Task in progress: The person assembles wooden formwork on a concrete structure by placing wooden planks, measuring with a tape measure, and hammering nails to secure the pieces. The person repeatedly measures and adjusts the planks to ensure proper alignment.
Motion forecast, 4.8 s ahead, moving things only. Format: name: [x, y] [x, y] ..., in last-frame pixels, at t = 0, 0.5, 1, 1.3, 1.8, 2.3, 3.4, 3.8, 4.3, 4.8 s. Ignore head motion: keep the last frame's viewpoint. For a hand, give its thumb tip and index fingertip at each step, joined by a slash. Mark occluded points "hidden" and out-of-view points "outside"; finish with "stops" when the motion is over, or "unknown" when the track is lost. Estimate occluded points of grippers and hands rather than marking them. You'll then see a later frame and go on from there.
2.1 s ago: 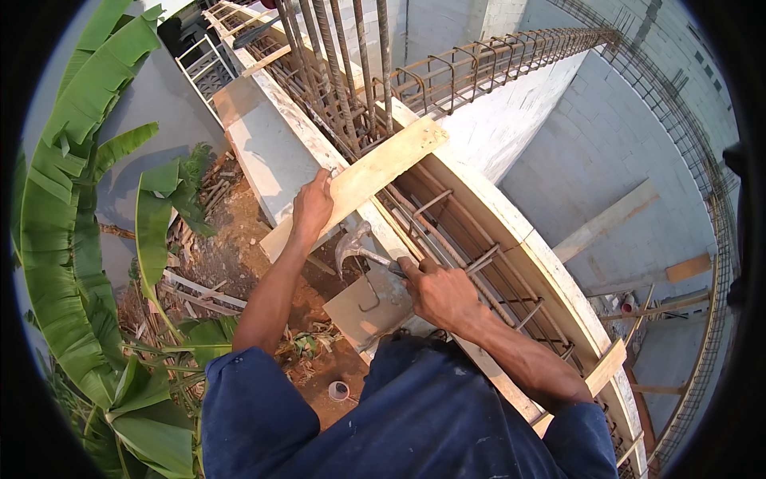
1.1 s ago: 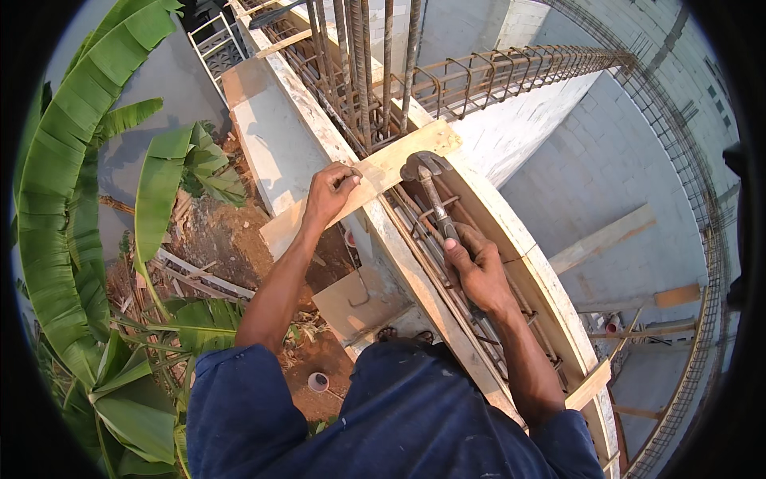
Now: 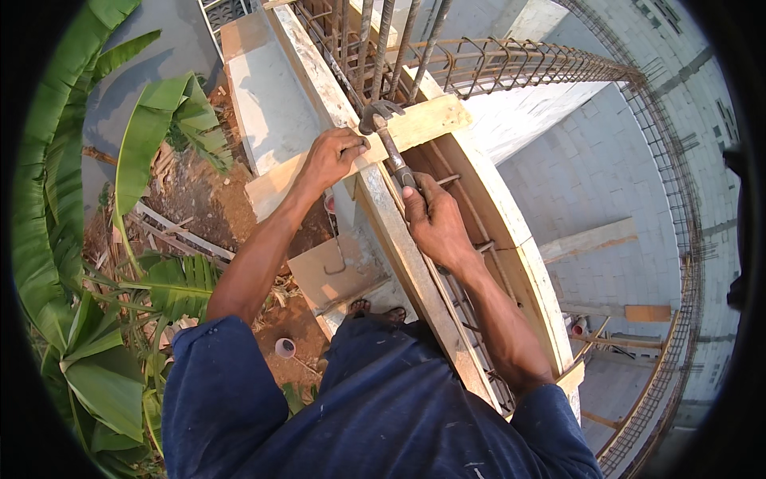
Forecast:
claw hammer with black grip: [394, 156] [406, 145] [543, 356] [542, 417] [548, 352] [526, 358] [519, 424] [533, 429] [539, 390] [539, 392]
short wooden plank with dark knot: [563, 386] [563, 386] [563, 386] [563, 386] [537, 348] [496, 335] [521, 382] [517, 377] [517, 375] [519, 384]
left hand: [360, 149]/[362, 143] [358, 151]/[360, 146] [327, 119]/[326, 106] [449, 307]/[452, 299] [503, 354]/[498, 329] [449, 355]/[465, 289] [494, 397]/[511, 350] [495, 399]/[508, 350] [496, 400]/[513, 352] [363, 402]/[363, 397]
right hand: [408, 185]/[411, 181] [411, 180]/[412, 181] [526, 366]/[522, 367] [534, 411]/[529, 413] [527, 349]/[525, 337] [511, 360]/[502, 356] [505, 431]/[509, 429] [522, 433]/[523, 428] [535, 399]/[531, 398] [534, 401]/[529, 402]

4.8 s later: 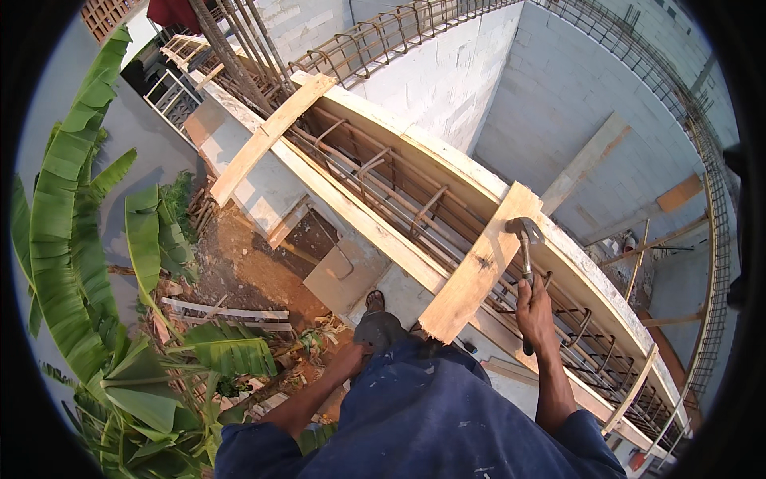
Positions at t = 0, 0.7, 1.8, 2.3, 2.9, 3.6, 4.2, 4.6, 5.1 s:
claw hammer with black grip: [527, 269] [527, 277] [507, 266] [506, 265] [514, 267] [521, 280] [567, 250] [556, 244] [690, 279]
small steel nail: hidden hidden hidden hidden [498, 231] [527, 204] [532, 211] [530, 208] [537, 209]
left hand: [370, 360]/[371, 356] [412, 344]/[411, 339] [380, 326]/[379, 320] [323, 333]/[321, 328] [490, 232]/[489, 228] [528, 207]/[527, 204] [530, 213]/[528, 207] [532, 215]/[530, 206] [513, 245]/[496, 223]
right hand: [523, 280]/[526, 289] [517, 288]/[522, 300] [498, 286]/[504, 297] [498, 282]/[499, 294] [509, 283]/[508, 298] [514, 290]/[509, 305] [557, 265]/[549, 275] [555, 254]/[551, 277] [633, 280]/[615, 268]

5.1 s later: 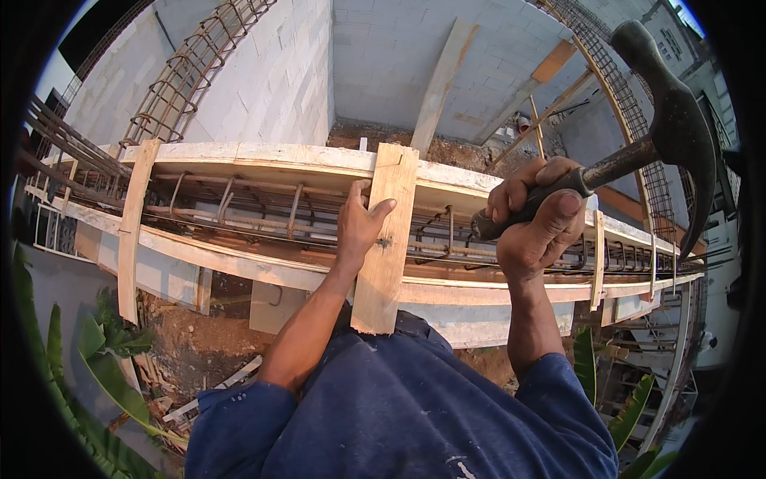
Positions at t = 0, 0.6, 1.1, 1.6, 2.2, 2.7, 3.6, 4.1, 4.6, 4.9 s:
claw hammer with black grip: [610, 168] [589, 56] [456, 157] [443, 181] [473, 141] [537, 124] [459, 126] [478, 69] [613, 76] [448, 153]
right hand: [536, 200]/[509, 190] [580, 84]/[538, 96] [463, 159]/[466, 186] [450, 167]/[462, 184] [486, 168]/[483, 188] [533, 164]/[510, 186] [467, 116]/[485, 142] [490, 95]/[497, 119] [575, 138]/[540, 134] [458, 170]/[469, 191]

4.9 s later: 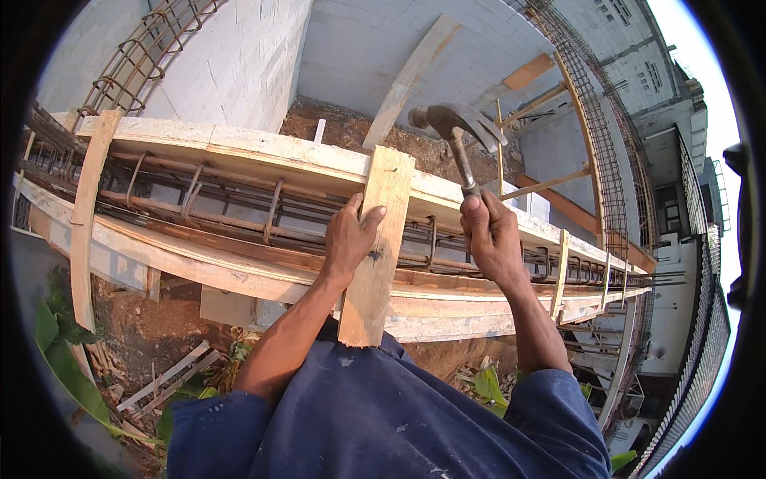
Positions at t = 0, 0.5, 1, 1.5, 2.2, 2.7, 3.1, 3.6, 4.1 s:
claw hammer with black grip: [468, 180] [504, 195] [511, 264] [547, 267] [549, 257] stops
blue and black tape measure: hidden hidden hidden hidden [378, 289] [378, 289] [378, 289] [378, 287] [327, 366]
left hand: [382, 209]/[359, 197] [386, 208]/[365, 200] [375, 205]/[360, 200] [335, 191]/[302, 179] [360, 202]/[325, 188] [331, 364]/[322, 362] [406, 351]/[394, 352] [418, 355]/[405, 355] [380, 372]/[373, 374]
right hand: [475, 199]/[473, 215] [467, 211]/[465, 232] [507, 276]/[504, 284] [543, 280]/[546, 277] [488, 324]/[491, 315] [393, 342]/[395, 339] [385, 291]/[389, 287] [382, 290]/[385, 283] [331, 370]/[321, 355]

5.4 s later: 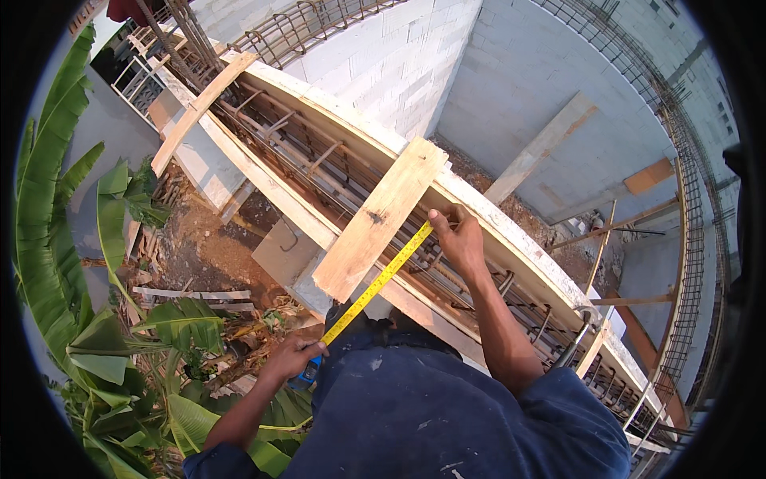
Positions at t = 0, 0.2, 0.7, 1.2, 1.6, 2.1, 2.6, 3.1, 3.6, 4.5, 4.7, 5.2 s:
blue and black tape measure: [308, 368] [303, 356] [311, 344] [315, 341] [315, 340] [316, 345] [317, 349] [317, 347] [313, 352] [286, 189] [309, 140] [320, 146]
left hand: [320, 345]/[320, 353] [319, 336]/[319, 347] [327, 321]/[328, 330] [329, 311]/[331, 324] [328, 313]/[329, 325] [329, 315]/[328, 329] [329, 318]/[328, 331] [329, 318]/[328, 325] [330, 326]/[331, 334] [305, 175]/[284, 151] [322, 135]/[302, 111] [334, 155]/[317, 126]
right hand: [431, 210]/[436, 217] [413, 212]/[415, 211] [412, 216]/[410, 226] [415, 211]/[412, 219] [420, 207]/[417, 221] [477, 172]/[483, 197] [471, 178]/[484, 205] stops

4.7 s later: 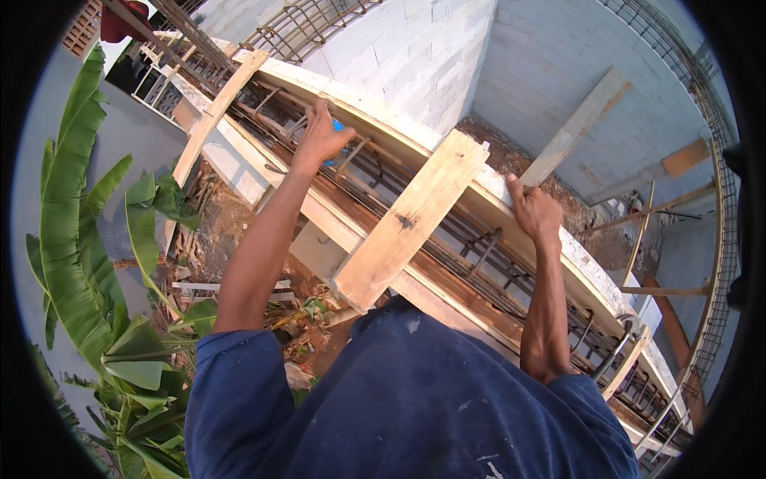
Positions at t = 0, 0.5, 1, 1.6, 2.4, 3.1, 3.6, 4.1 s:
blue and black tape measure: [334, 138] [346, 142] [377, 93] [369, 98] [313, 194] [305, 200] stops
left hand: [347, 131]/[323, 107] [363, 152]/[341, 121] [385, 117]/[386, 73] [381, 117]/[375, 75] [330, 212]/[306, 167] [449, 122]/[432, 126] [482, 122]/[467, 113] [356, 341]/[356, 337]

